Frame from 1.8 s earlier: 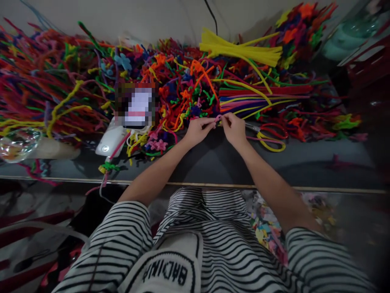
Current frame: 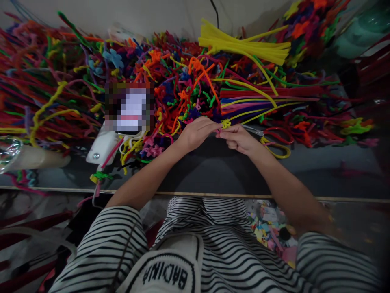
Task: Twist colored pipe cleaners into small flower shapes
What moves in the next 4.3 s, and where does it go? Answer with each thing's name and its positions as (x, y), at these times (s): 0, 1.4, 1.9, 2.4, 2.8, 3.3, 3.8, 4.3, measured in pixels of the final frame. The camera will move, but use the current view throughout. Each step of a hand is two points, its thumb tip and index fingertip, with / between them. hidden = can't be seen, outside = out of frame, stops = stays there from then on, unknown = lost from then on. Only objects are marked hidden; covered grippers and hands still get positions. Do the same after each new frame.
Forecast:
left hand: (214, 131)/(222, 128) (216, 128)/(214, 139) (219, 137)/(220, 134) (214, 130)/(209, 136) (221, 128)/(216, 133) (218, 127)/(220, 128) (222, 128)/(225, 132) (152, 98)/(133, 106)
right hand: (217, 135)/(217, 138) (218, 135)/(217, 141) (218, 139)/(216, 143) (218, 135)/(224, 144) (213, 132)/(214, 137) (216, 131)/(215, 138) (216, 134)/(215, 139) (215, 132)/(212, 136)

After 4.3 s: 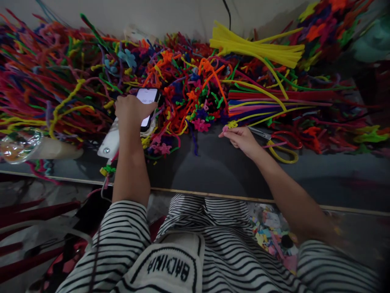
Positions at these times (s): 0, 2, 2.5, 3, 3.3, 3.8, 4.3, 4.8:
right hand: (222, 133)/(218, 137) (220, 132)/(217, 136) (221, 132)/(217, 136) (222, 129)/(222, 134) (222, 131)/(225, 141) (236, 124)/(229, 116) (230, 124)/(229, 128) (224, 129)/(219, 133)

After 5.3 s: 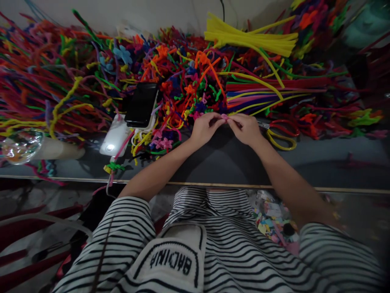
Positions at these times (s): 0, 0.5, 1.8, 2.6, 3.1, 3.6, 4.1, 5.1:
pink pipe cleaner: (224, 117) (223, 129) (225, 126) (226, 129) (227, 130) (224, 127) (223, 122) (224, 121)
left hand: (226, 118)/(223, 120) (221, 129)/(222, 128) (219, 122)/(227, 123) (218, 128)/(226, 126) (218, 129)/(226, 128) (221, 127)/(220, 129) (219, 118)/(219, 119) (222, 120)/(219, 125)
right hand: (227, 120)/(223, 124) (221, 130)/(222, 136) (222, 127)/(222, 131) (225, 130)/(225, 133) (225, 130)/(225, 133) (222, 130)/(223, 135) (222, 123)/(223, 128) (221, 123)/(222, 130)

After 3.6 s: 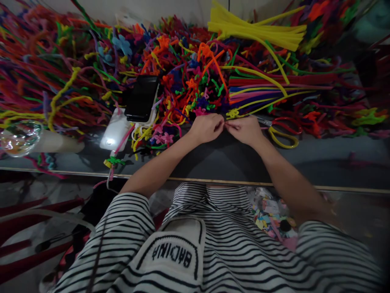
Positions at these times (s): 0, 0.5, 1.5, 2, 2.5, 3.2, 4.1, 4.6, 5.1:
left hand: (222, 123)/(221, 126) (221, 114)/(221, 115) (224, 116)/(221, 121) (229, 115)/(223, 120) (227, 108)/(222, 117) (230, 110)/(223, 121) (224, 118)/(225, 117) (229, 130)/(226, 130) (230, 130)/(226, 126)
right hand: (223, 126)/(225, 132) (224, 119)/(224, 124) (223, 120)/(224, 126) (225, 119)/(224, 124) (226, 115)/(226, 123) (225, 119)/(226, 126) (227, 120)/(224, 120) (230, 115)/(228, 115) (226, 116)/(224, 120)

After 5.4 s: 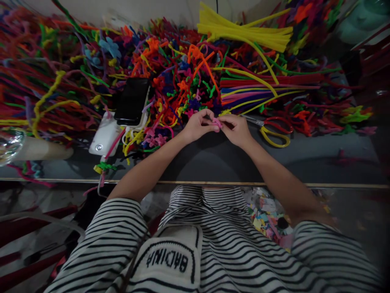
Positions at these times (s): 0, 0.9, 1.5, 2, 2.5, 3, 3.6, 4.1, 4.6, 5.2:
pink pipe cleaner: (218, 124) (215, 119) (217, 130) (219, 134) (219, 135) (217, 121) (218, 130) (217, 122) (214, 126) (218, 121)
left hand: (220, 129)/(212, 120) (220, 119)/(213, 119) (209, 126)/(218, 126) (211, 130)/(218, 131) (212, 132)/(215, 134) (217, 120)/(214, 126) (220, 135)/(212, 141) (214, 124)/(213, 123) (215, 119)/(211, 129) (218, 122)/(217, 121)
right hand: (215, 122)/(212, 123) (215, 122)/(213, 126) (214, 132)/(216, 134) (216, 134)/(217, 138) (217, 136)/(217, 139) (220, 123)/(217, 123) (221, 128)/(215, 128) (218, 123)/(214, 123) (214, 127)/(213, 130) (216, 123)/(216, 127)

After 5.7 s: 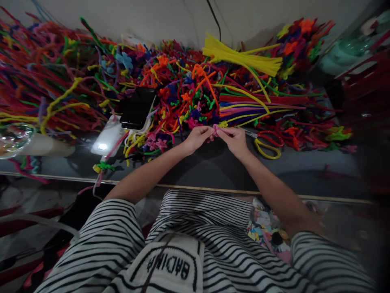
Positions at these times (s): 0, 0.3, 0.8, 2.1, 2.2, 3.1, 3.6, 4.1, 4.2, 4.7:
left hand: (218, 128)/(212, 137) (214, 129)/(213, 130) (210, 129)/(207, 134) (214, 124)/(211, 130) (214, 124)/(211, 131) (215, 126)/(215, 128) (213, 123)/(213, 127) (215, 122)/(211, 128) (215, 123)/(211, 128) (215, 128)/(214, 128)
right hand: (216, 131)/(214, 130) (215, 130)/(213, 129) (213, 134)/(211, 138) (212, 129)/(213, 130) (212, 130)/(212, 131) (214, 127)/(213, 133) (221, 127)/(218, 125) (222, 124)/(214, 125) (223, 124)/(215, 124) (224, 122)/(219, 120)

